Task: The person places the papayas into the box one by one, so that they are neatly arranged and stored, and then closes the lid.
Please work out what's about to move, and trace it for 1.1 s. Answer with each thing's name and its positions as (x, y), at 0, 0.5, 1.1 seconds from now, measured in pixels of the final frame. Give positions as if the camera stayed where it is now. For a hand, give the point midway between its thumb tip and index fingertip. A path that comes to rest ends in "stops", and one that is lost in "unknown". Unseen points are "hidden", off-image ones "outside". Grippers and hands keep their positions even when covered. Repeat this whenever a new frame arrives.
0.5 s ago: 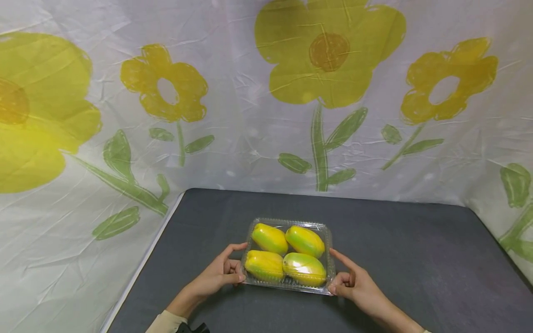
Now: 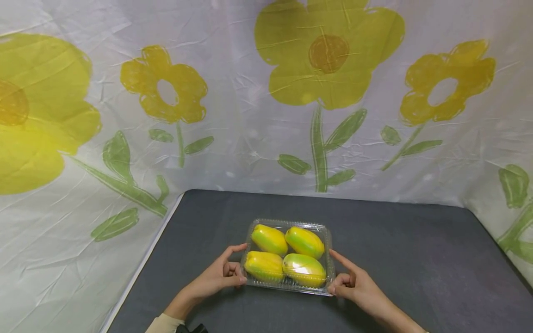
clear plastic box of papayas: (286, 257) (289, 248) (288, 225)
left hand: (242, 260) (247, 254) (250, 232)
right hand: (324, 267) (321, 259) (317, 235)

